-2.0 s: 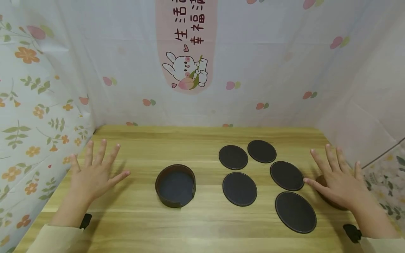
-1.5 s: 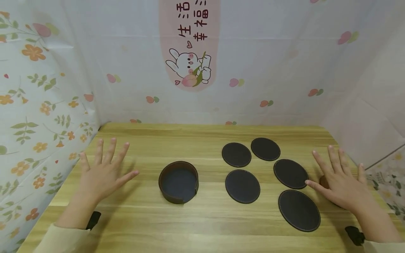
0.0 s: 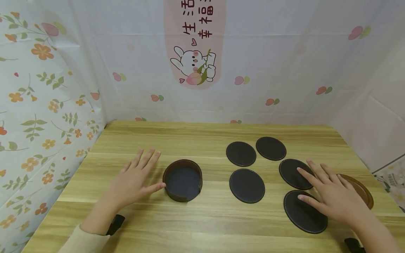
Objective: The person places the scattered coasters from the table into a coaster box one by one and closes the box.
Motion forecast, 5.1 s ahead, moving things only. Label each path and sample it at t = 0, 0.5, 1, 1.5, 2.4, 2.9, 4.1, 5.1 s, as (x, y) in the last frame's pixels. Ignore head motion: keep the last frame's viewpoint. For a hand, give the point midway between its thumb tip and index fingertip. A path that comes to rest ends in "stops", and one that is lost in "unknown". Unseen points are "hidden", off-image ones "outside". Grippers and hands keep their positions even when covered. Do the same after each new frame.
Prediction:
round black coaster: (305, 212) (305, 212) (305, 212) (305, 212) (304, 212) (305, 213) (301, 205) (284, 187)
left hand: (164, 168) (172, 174) (175, 176) stops
right hand: (301, 182) (295, 193) (293, 202) (292, 209) (294, 214) (296, 214) (294, 205) (278, 188)

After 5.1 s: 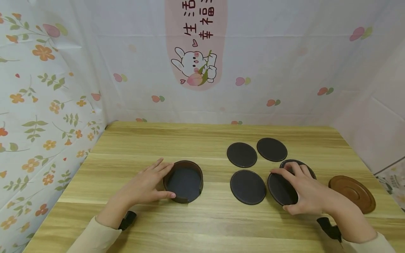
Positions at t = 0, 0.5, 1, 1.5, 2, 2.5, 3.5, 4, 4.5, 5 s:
round black coaster: (285, 188) (276, 186) (262, 182) (241, 177) (229, 177) (216, 176) (188, 180) (183, 181) stops
right hand: (279, 190) (271, 186) (256, 181) (236, 177) (225, 178) (211, 176) (185, 180) (180, 183) (179, 184) (178, 185)

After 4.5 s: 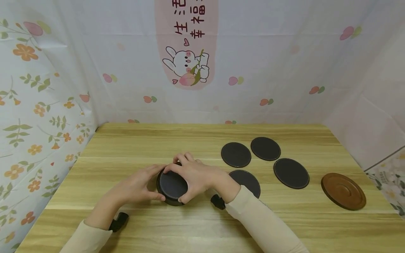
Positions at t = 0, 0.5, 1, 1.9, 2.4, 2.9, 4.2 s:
right hand: (172, 186) (171, 187) (171, 186) (179, 184) (194, 179) (224, 172) (245, 186)

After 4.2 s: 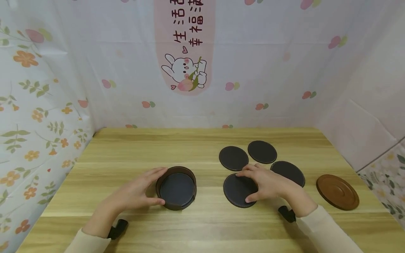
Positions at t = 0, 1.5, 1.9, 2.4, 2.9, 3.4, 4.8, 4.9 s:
round black coaster: (240, 190) (238, 188) (238, 190) (238, 190) (237, 190) (237, 188) (222, 187) (220, 186)
right hand: (243, 188) (239, 193) (238, 192) (239, 192) (239, 192) (237, 191) (222, 190) (221, 190)

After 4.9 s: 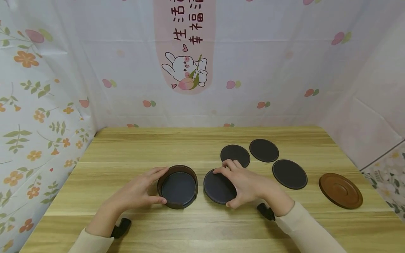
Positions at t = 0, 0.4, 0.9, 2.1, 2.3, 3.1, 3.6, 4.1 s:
round black coaster: (221, 187) (213, 186) (202, 183) (182, 188) (181, 187) (177, 187) stops
right hand: (222, 189) (215, 189) (204, 186) (184, 189) (183, 189) (178, 189) stops

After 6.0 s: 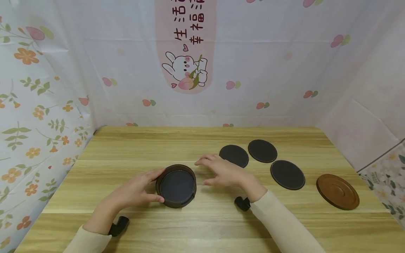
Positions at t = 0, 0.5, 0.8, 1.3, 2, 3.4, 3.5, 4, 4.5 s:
right hand: (200, 175) (210, 168) (214, 165) (222, 160) (229, 158) (229, 163) (229, 163) stops

